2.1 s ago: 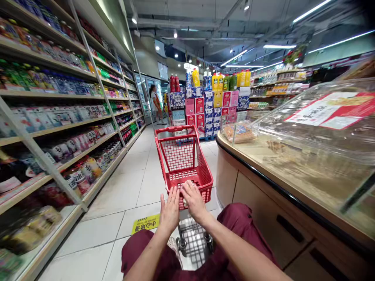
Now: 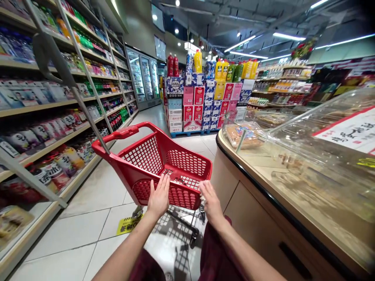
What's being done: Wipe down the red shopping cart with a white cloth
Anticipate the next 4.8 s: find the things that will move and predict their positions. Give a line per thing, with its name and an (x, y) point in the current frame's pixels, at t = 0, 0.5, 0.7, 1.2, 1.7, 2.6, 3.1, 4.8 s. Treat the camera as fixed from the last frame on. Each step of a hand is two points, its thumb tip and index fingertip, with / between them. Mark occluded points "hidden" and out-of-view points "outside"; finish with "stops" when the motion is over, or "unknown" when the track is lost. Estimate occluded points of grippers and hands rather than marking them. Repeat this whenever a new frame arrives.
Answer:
red shopping cart: (161, 173) (154, 170) (151, 169) (158, 176) (158, 175) (138, 190) (141, 194) (157, 176)
small white cloth: (203, 199) (204, 189) (187, 189) (198, 194) (197, 175) (161, 195) (140, 201) (208, 175)
left hand: (170, 196)/(173, 179) (167, 189)/(167, 173) (168, 190)/(169, 174) (144, 179)/(147, 175) (137, 188)/(138, 172) (73, 221)/(72, 196) (71, 223)/(73, 198) (169, 193)/(170, 177)
right hand: (210, 200)/(199, 184) (206, 191)/(199, 175) (196, 188)/(189, 175) (203, 192)/(194, 181) (196, 176)/(188, 165) (164, 194)/(151, 184) (139, 197)/(124, 188) (210, 178)/(202, 166)

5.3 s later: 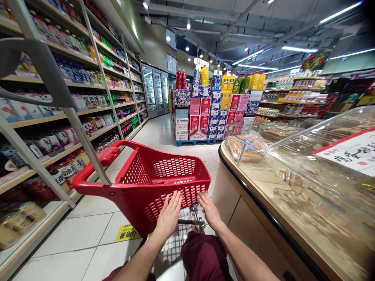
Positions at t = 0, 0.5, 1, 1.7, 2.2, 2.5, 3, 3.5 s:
red shopping cart: (157, 184) (157, 184) (157, 187) (153, 192) (153, 193) (152, 191) (155, 186) (156, 183)
small white cloth: (200, 191) (191, 195) (176, 200) (145, 203) (116, 200) (135, 190) (172, 198) (184, 184)
left hand: (176, 212)/(182, 195) (164, 216)/(168, 197) (153, 214)/(157, 197) (113, 222)/(108, 203) (98, 225)/(87, 207) (115, 221)/(109, 202) (152, 212)/(156, 192) (170, 206)/(174, 190)
right hand: (206, 198)/(197, 189) (197, 200)/(188, 191) (179, 203)/(170, 195) (149, 211)/(138, 204) (108, 220)/(99, 214) (136, 209)/(127, 200) (170, 205)/(161, 198) (187, 199)/(180, 190)

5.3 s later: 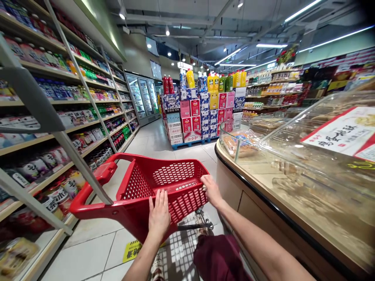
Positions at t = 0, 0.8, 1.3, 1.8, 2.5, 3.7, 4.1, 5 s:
red shopping cart: (155, 194) (158, 195) (157, 196) (158, 197) (157, 196) (156, 199) (151, 203) (142, 212)
small white cloth: (204, 188) (186, 197) (187, 195) (185, 198) (193, 194) (166, 205) (146, 212) (67, 153)
right hand: (205, 185)/(198, 179) (193, 192)/(182, 186) (189, 192)/(179, 185) (189, 194)/(178, 187) (195, 190)/(185, 184) (173, 203)/(158, 195) (153, 208)/(138, 202) (80, 189)/(54, 190)

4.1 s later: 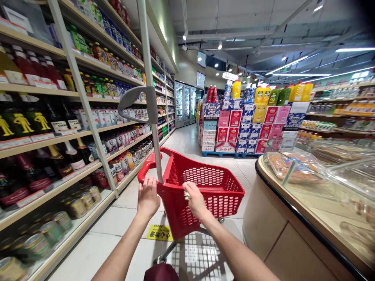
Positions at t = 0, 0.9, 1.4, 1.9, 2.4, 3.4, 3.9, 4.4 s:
small white cloth: (187, 195) (157, 135) (158, 175) (161, 178) (175, 186) (226, 191) stops
left hand: (153, 194)/(155, 179) (151, 200)/(159, 182) (151, 201)/(158, 183) (152, 202)/(159, 183) (151, 201)/(158, 182) (190, 197)/(191, 184) (195, 198)/(196, 184) (194, 201)/(196, 186)
right hand: (193, 195)/(183, 185) (159, 160)/(148, 155) (161, 179)/(152, 175) (162, 183)/(152, 179) (181, 192)/(172, 185) (226, 190)/(218, 181) (236, 192)/(228, 183) unknown

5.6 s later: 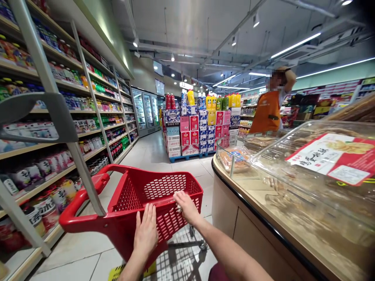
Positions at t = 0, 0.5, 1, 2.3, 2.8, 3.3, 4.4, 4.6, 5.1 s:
red shopping cart: (146, 207) (152, 207) (153, 210) (147, 214) (148, 216) (150, 210) (153, 204) (152, 204) (150, 204)
small white cloth: (179, 207) (178, 209) (180, 206) (111, 227) (122, 224) (145, 233) (179, 204) (184, 201) (193, 195)
left hand: (153, 228)/(155, 208) (154, 230)/(155, 209) (144, 229)/(146, 209) (77, 245)/(88, 219) (79, 244)/(90, 219) (119, 227)/(129, 209) (157, 218)/(159, 202) (163, 218)/(163, 202) (168, 215)/(166, 201)
right hand: (180, 204)/(171, 197) (181, 204)/(173, 199) (174, 206)/(166, 200) (119, 229)/(108, 223) (117, 248)/(106, 246) (140, 236)/(131, 232) (182, 215)/(174, 208) (184, 216)/(176, 210) (197, 204)/(192, 196)

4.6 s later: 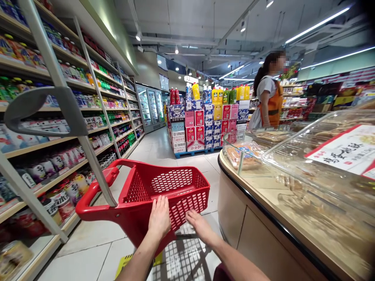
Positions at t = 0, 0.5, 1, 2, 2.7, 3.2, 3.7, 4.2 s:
red shopping cart: (156, 200) (154, 200) (153, 201) (155, 215) (153, 235) (162, 236) (168, 224) (179, 235)
small white cloth: (188, 197) (198, 191) (208, 205) (172, 209) (113, 149) (172, 233) (203, 205) (187, 218)
left hand: (167, 214)/(167, 197) (172, 211)/(170, 196) (173, 212)/(171, 196) (83, 245)/(86, 220) (111, 254)/(120, 224) (147, 234)/(146, 212) (159, 219)/(148, 199) (169, 223)/(156, 201)
right hand: (189, 212)/(181, 206) (202, 201)/(196, 192) (213, 205)/(205, 196) (169, 205)/(162, 205) (124, 180)/(99, 171) (171, 225)/(158, 216) (204, 210)/(192, 204) (201, 220)/(187, 212)

